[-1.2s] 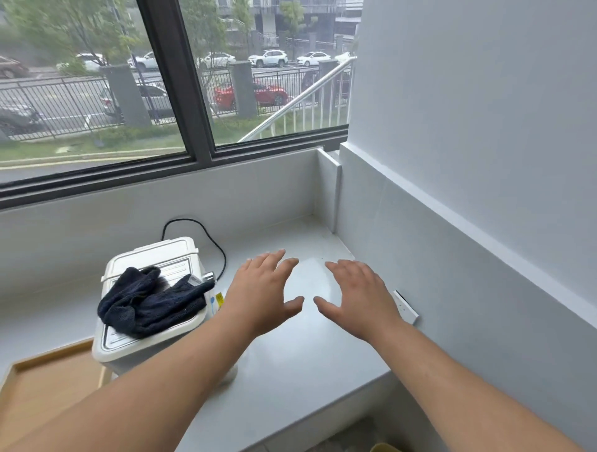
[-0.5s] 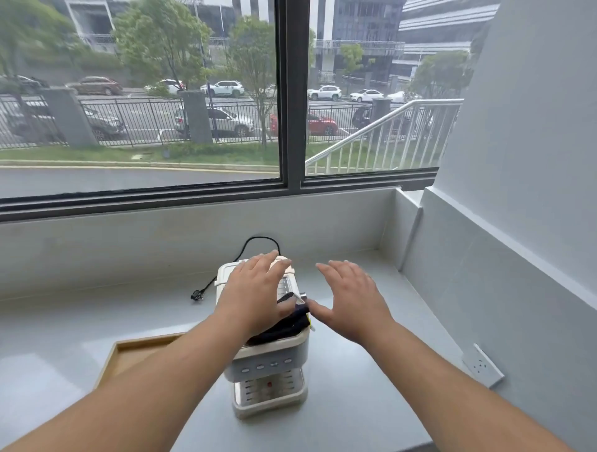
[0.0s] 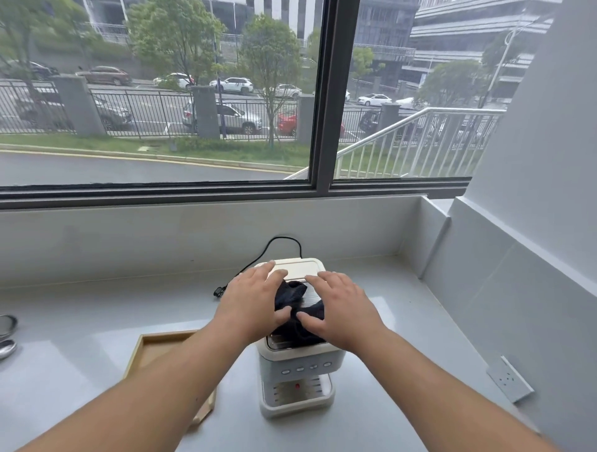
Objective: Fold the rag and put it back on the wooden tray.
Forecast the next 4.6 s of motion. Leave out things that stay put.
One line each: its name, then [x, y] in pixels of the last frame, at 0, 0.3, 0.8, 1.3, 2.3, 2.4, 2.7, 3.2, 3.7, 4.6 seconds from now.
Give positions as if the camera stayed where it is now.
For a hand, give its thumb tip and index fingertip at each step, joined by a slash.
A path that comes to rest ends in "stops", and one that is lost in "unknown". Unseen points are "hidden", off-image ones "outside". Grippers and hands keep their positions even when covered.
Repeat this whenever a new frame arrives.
dark navy rag: [293, 312] [285, 312] [282, 312] [285, 283] [203, 240] [198, 238] [189, 243] [189, 249] [156, 265] [125, 226]
left hand: [291, 305]/[284, 268] [280, 308]/[269, 302] [276, 306]/[266, 304] [272, 284]/[273, 268] [191, 197]/[191, 190] [182, 199]/[184, 191] [170, 204]/[173, 199] [139, 250]/[156, 232] [113, 233]/[115, 241] [84, 180]/[125, 186]
right hand: [300, 313]/[309, 276] [282, 321]/[300, 306] [288, 314]/[298, 315] [291, 266]/[284, 265] [233, 211]/[244, 223] [215, 217]/[229, 223] [205, 239]/[202, 224] [215, 226]/[205, 228] [196, 281]/[190, 257] [156, 241]/[114, 286]

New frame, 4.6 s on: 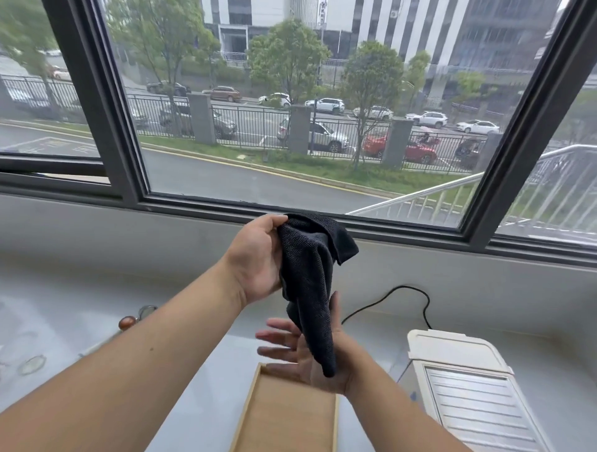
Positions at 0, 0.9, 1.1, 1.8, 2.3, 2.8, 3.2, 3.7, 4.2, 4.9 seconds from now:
dark navy rag: [311, 275] [300, 311] [298, 324] [296, 311] [297, 297] [300, 316] [303, 316] [311, 298] [302, 315] [295, 377]
left hand: [287, 222]/[314, 231] [253, 272]/[263, 285] [262, 287]/[262, 291] [260, 294]/[263, 284] [245, 284]/[242, 286] [288, 282]/[282, 285] [309, 269]/[302, 278] [294, 283]/[294, 300] [287, 298]/[285, 288] [280, 357]/[281, 348]
right hand: [325, 291]/[273, 327] [348, 264]/[327, 292] [334, 317]/[322, 310] [340, 298]/[336, 272] [345, 290]/[354, 299] [305, 290]/[306, 290] [306, 300]/[307, 284] [324, 281]/[314, 267] [316, 311]/[315, 297] [310, 369]/[311, 352]

